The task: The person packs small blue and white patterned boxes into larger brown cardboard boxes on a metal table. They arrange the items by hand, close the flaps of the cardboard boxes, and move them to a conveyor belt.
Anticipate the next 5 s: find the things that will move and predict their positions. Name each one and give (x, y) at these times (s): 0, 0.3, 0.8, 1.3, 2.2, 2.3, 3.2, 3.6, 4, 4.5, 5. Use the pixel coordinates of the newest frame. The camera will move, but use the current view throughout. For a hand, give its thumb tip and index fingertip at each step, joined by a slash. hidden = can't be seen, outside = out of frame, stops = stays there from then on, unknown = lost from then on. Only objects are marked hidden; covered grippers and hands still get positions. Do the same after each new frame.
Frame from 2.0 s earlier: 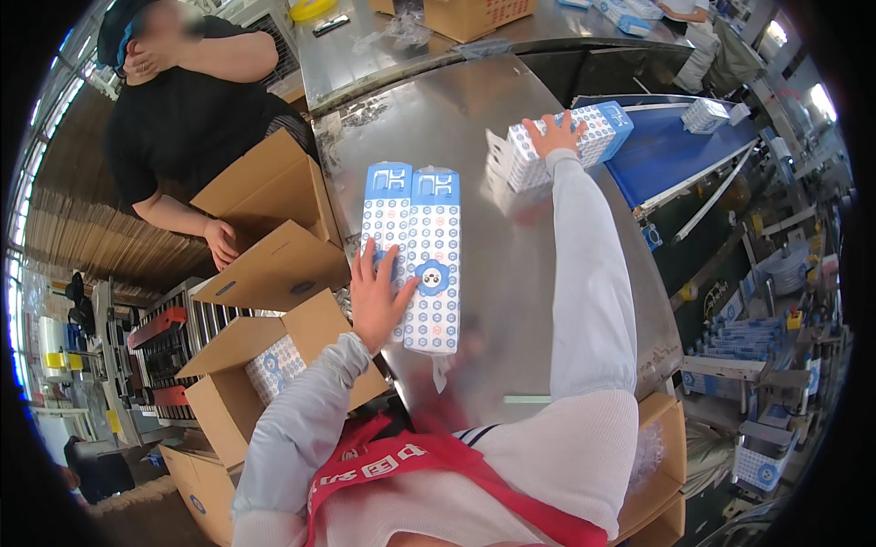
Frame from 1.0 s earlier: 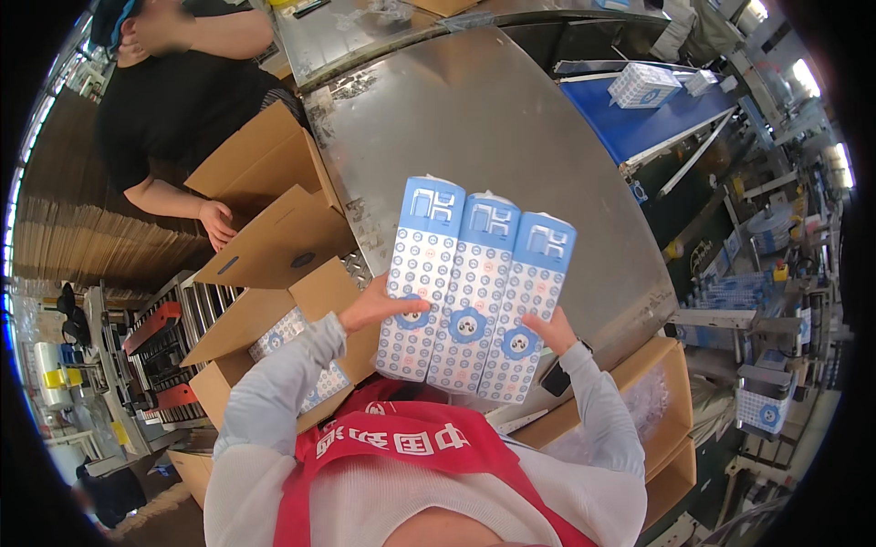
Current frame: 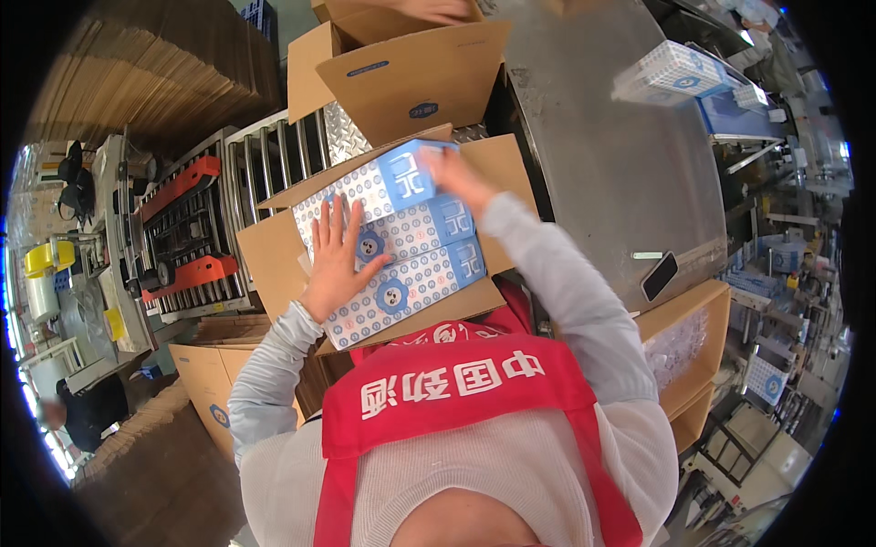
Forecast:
blue and white patterned box: (370, 194) (368, 191) (363, 189) (344, 187) (368, 178) (366, 182) (376, 186) (376, 186) hidden hidden hidden
brown cardboard carton: (383, 253) (383, 253) (383, 253) (383, 253) (383, 253) (383, 253) (358, 285) (310, 266) (303, 284) (160, 253) (124, 257)
left hand: (378, 259)/(356, 208) (319, 297)/(300, 276) (359, 290)/(333, 266) (338, 232)/(324, 175) (357, 218)/(364, 184) (357, 220)/(362, 188) (356, 276)/(320, 234) (369, 273)/(322, 221) (335, 241)/(311, 236) (237, 210)/(214, 193) (180, 215)/(164, 214)
right hand: (420, 163)/(442, 143) (373, 162)/(414, 130) (390, 166)/(426, 132) (396, 165)/(423, 140) (416, 210)/(425, 159) (415, 212)/(423, 161) (447, 215)/(460, 156) (403, 202)/(400, 168) (464, 207)/(463, 182) (304, 170)/(312, 170) (220, 170)/(235, 167)

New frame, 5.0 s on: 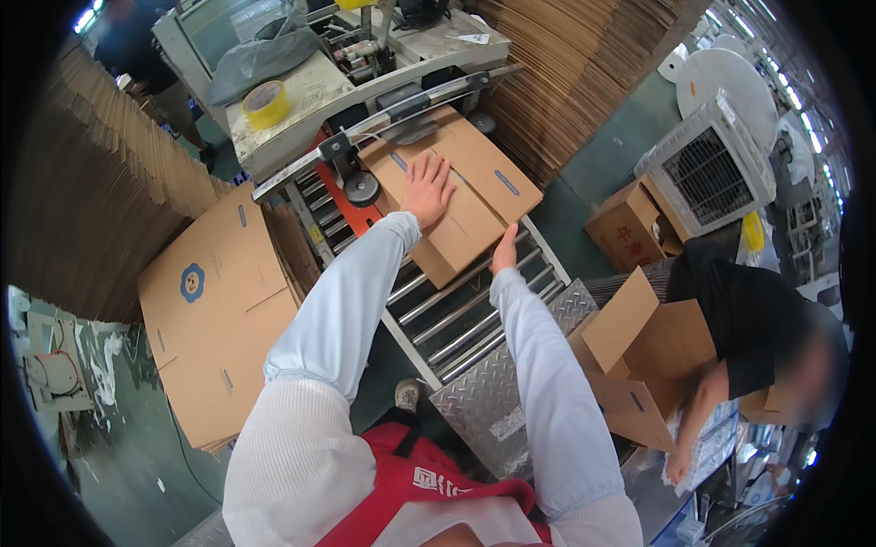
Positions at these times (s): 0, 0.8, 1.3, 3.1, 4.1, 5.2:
brown cardboard carton: (449, 189) (476, 299) hidden hidden hidden hidden
brown cardboard carton: (222, 315) (208, 372) (555, 447) (548, 469) (553, 481) (550, 474)
left hand: (455, 198)/(450, 169) (322, 448)/(319, 434) unknown
right hand: (510, 232)/(506, 237) (528, 466)/(524, 465) (618, 538)/(645, 530) (598, 497)/(611, 486) (563, 499)/(605, 494) (566, 486)/(591, 482)

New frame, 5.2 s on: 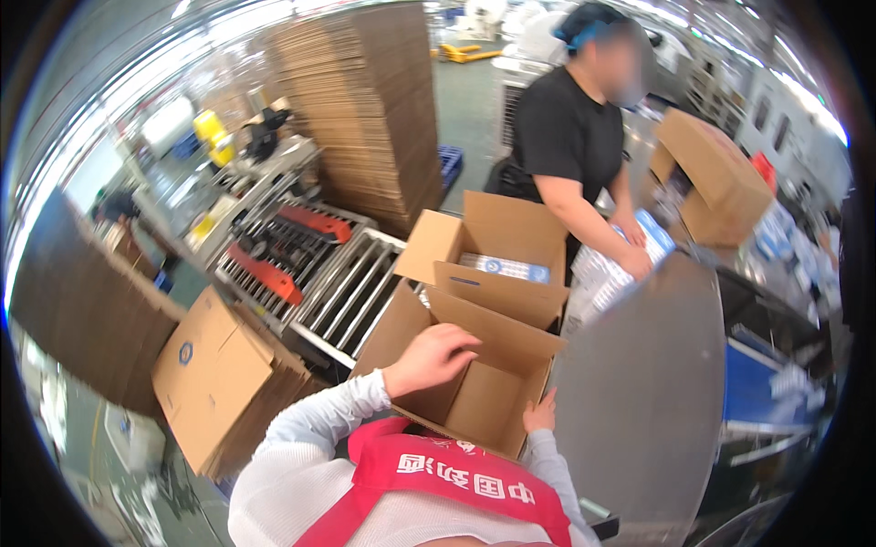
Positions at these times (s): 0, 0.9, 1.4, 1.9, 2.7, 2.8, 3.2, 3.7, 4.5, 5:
blue and white patterned box: hidden (804, 388) (804, 388) (804, 388) (804, 388) (804, 388) (804, 388) (804, 388) (746, 364) (703, 367)
left hand: (470, 353)/(477, 340) (545, 462)/(545, 432) (487, 421)/(495, 394) (482, 421)/(490, 401) (483, 418)/(490, 399) (482, 417)/(489, 398) (479, 420)/(488, 400) (484, 426)/(491, 408) (459, 409)/(457, 395) (594, 395)/(614, 367)
right hand: (532, 404)/(560, 389) (533, 408)/(561, 396) (526, 407)/(554, 389) (520, 406)/(549, 388) (516, 402)/(546, 382) (516, 402)/(547, 382) (516, 400)/(544, 383) (524, 404)/(551, 387) (691, 346)/(701, 334) (602, 387)/(611, 367)

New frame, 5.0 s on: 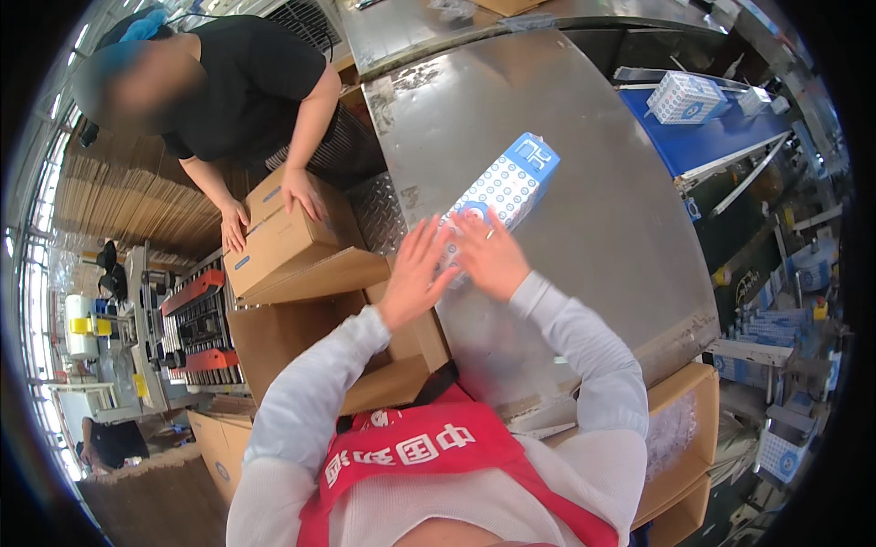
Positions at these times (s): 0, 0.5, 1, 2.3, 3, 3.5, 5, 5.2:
blue and white patterned box: (495, 201) (505, 183) (501, 188) (380, 250) (354, 371) (360, 363) stops
blue and white patterned box: (687, 98) (687, 98) (687, 98) (485, 125) (321, 337) (369, 347) (346, 336) (346, 336)
blue and white patterned box: (754, 101) (754, 101) (754, 101) (754, 101) (754, 101) (754, 101) (303, 321) (309, 306)
left hand: (452, 272)/(447, 230) (483, 246)/(483, 199) (453, 212)/(454, 201) (362, 337)/(325, 276) (357, 388)/(360, 357) (354, 371)/(347, 355) (313, 338)/(322, 312) (329, 344)/(335, 308)
right hand: (464, 251)/(456, 224) (528, 141)/(538, 141) (566, 147)/(545, 140) (498, 133)/(501, 81) (361, 346)/(318, 315) (424, 208)/(416, 197) (597, 447)/(607, 452) (599, 452)/(607, 456)

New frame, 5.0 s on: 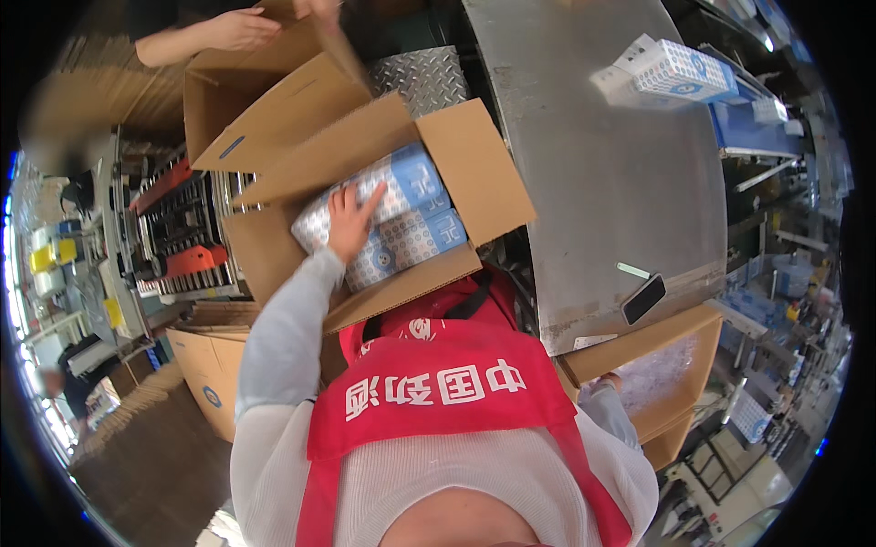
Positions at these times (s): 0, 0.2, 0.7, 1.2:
blue and white patterned box: (370, 196) (364, 178) (382, 180) (382, 180)
left hand: (359, 219)/(383, 187) (371, 227)/(390, 183) (429, 264)/(418, 224) (406, 260)/(414, 242)
right hand: (607, 366)/(611, 373) (608, 371)/(611, 377) (594, 383)/(593, 385) (641, 373)/(638, 365)

